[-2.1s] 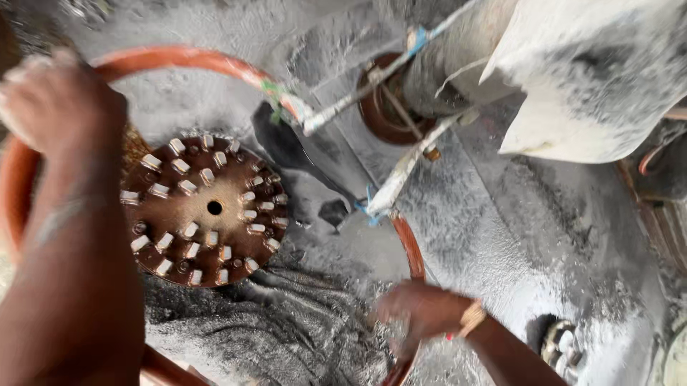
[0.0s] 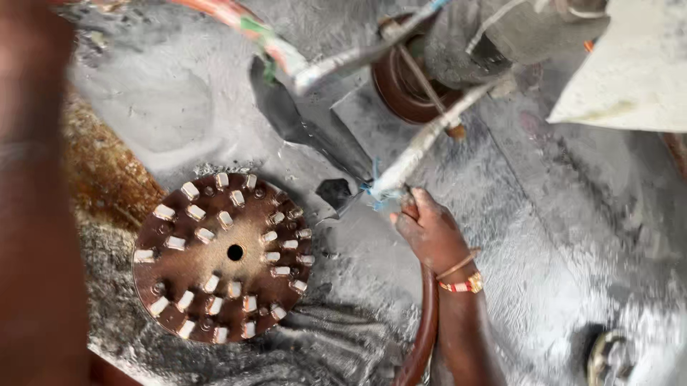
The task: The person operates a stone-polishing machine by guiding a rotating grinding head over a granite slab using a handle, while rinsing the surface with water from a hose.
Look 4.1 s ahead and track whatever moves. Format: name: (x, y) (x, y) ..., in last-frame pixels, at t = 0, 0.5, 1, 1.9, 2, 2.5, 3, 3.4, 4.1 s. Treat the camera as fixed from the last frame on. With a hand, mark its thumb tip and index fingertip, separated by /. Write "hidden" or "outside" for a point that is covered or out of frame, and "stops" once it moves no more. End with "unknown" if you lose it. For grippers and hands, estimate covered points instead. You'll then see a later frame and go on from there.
stone-polishing machine with orange loop handle: (419, 80) (397, 88) (407, 122) (452, 153) (455, 150) (467, 115) (473, 80) (469, 62) (455, 75)
right hand: (393, 215)/(405, 199) (347, 227)/(362, 210) (361, 267)/(370, 252) (433, 281)/(431, 272) (436, 276)/(433, 268) (439, 242)/(436, 232) (434, 190)/(435, 191) (435, 177)/(445, 179) (424, 195)/(434, 194)

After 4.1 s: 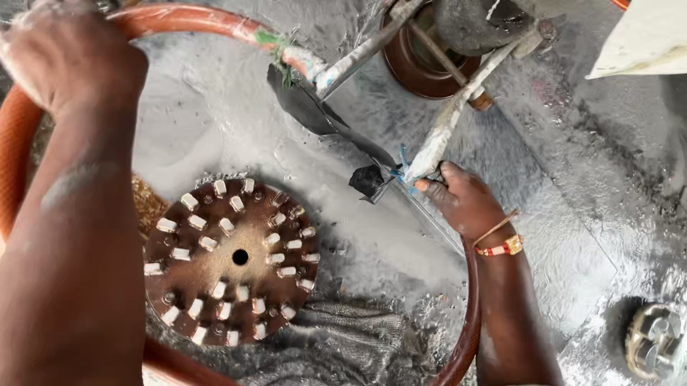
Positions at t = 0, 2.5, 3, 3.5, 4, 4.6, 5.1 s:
stone-polishing machine with orange loop handle: (435, 51) (349, 99) (388, 102) (395, 89) (419, 94) (437, 90) (464, 83)
right hand: (417, 184)/(430, 181) (306, 239)/(319, 227) (341, 225)/(350, 211) (369, 205)/(381, 196) (399, 189)/(412, 186) (424, 191)/(439, 187) (466, 211)/(477, 203)

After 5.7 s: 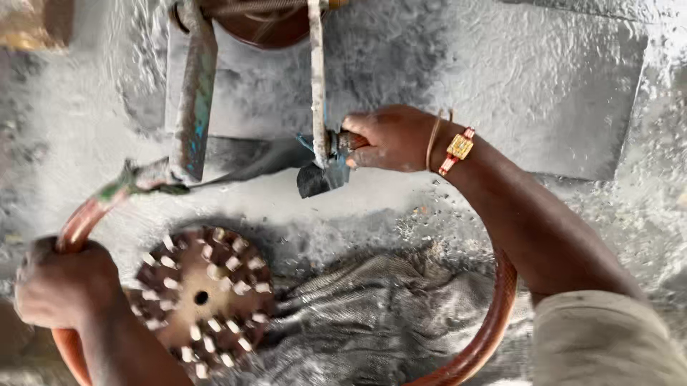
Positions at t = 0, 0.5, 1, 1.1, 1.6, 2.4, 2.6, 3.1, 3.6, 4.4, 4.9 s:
stone-polishing machine with orange loop handle: (263, 17) (301, 18) (288, 7) (286, 8) outside (237, 17) (247, 27) (294, 79) (321, 148) (463, 169) (500, 182)
left hand: (61, 249)/(77, 256) (130, 252)/(131, 269) (164, 237)/(158, 233) (160, 234)/(154, 232) (76, 219)/(73, 226) (68, 217)/(58, 225) (73, 238)/(61, 249) (142, 283)/(127, 290) (182, 324)/(166, 317) (326, 343)/(305, 352) (362, 350)/(342, 352)
right hand: (350, 164)/(362, 142) (404, 164)/(417, 146) (433, 140)/(438, 125) (429, 139)/(442, 123) (353, 148)/(363, 127) (330, 177)/(331, 146) (349, 182)/(352, 154) (407, 215)/(406, 190) (447, 249)/(446, 229) (580, 222)/(572, 196) (615, 228)/(619, 200)

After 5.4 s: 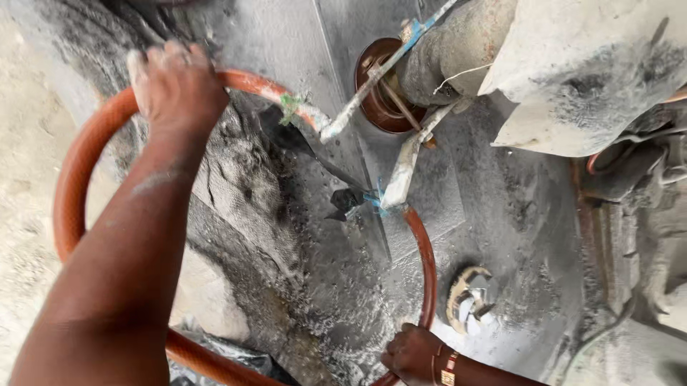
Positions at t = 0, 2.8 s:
stone-polishing machine with orange loop handle: (395, 96) (323, 5)
left hand: (209, 69)/(191, 48) outside
right hand: (395, 367)/(401, 359) (305, 351)/(305, 336)

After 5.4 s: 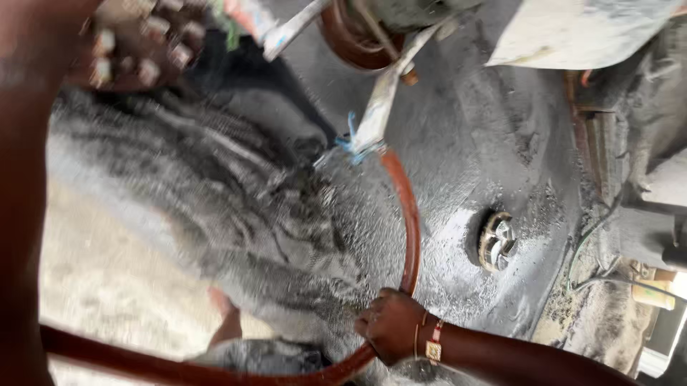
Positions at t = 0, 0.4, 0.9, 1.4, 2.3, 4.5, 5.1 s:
stone-polishing machine with orange loop handle: (370, 30) (411, 39) (458, 77) (484, 95) (490, 87) outside (480, 53)
left hand: (147, 14)/(135, 4) (171, 6)/outside (257, 102)/(222, 109) (337, 155)/(316, 160) (357, 145)/(340, 140) outside (293, 71)/(261, 83)
right hand: (374, 340)/(379, 329) (428, 332)/(413, 314) (472, 202)/(464, 190) (494, 210)/(486, 198) (502, 195)/(496, 188) (446, 126)/(445, 111) (490, 180)/(481, 175)

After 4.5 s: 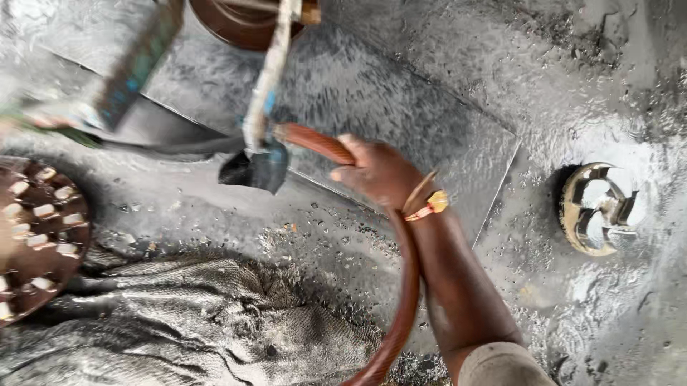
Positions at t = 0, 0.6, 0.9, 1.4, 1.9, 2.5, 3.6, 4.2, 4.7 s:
stone-polishing machine with orange loop handle: (247, 15) (351, 40) (373, 65) (402, 102) (437, 105) (474, 102) (407, 80) (413, 82) (440, 88)
left hand: (52, 133)/(26, 159) (138, 213)/(113, 244) (171, 248)/(145, 264) (233, 285)/(209, 301) (277, 304)/(258, 309) (329, 301)/(310, 307) (214, 273)/(186, 272) (229, 275)/(207, 278) (269, 283)/(245, 296)
right hand: (334, 174)/(340, 146) (467, 192)/(461, 181) (488, 210)/(484, 199) (526, 228)/(512, 214) (558, 227)/(538, 212) (589, 209)/(571, 185) (528, 216)/(523, 203) (537, 213)/(531, 201) (558, 208)/(553, 198)

